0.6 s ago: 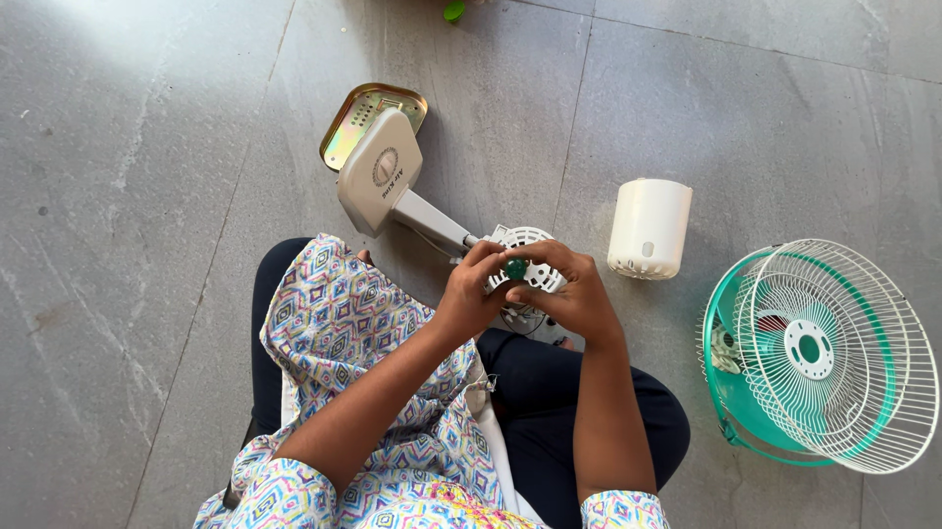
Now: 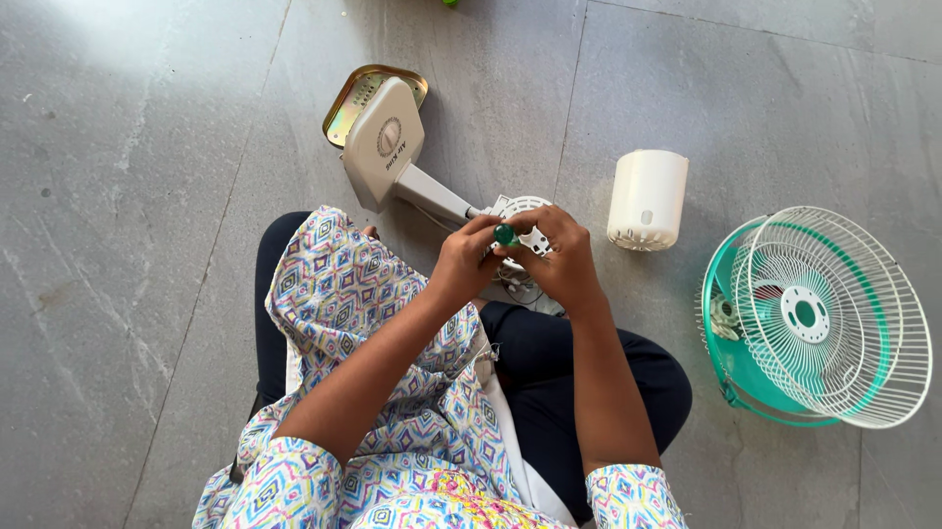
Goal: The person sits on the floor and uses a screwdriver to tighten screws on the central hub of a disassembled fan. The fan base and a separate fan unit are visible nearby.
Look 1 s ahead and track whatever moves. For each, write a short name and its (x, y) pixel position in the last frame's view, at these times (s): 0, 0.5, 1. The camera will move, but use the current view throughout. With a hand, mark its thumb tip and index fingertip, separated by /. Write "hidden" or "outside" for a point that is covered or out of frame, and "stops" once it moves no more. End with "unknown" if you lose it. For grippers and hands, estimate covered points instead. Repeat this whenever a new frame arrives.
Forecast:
green-handled screwdriver: (505, 237) (544, 220) (521, 220)
left hand: (503, 253)/(508, 232) (445, 298)/(443, 240) (478, 364)/(492, 295)
right hand: (498, 247)/(512, 226) (528, 225)/(553, 216) (495, 226)/(526, 212)

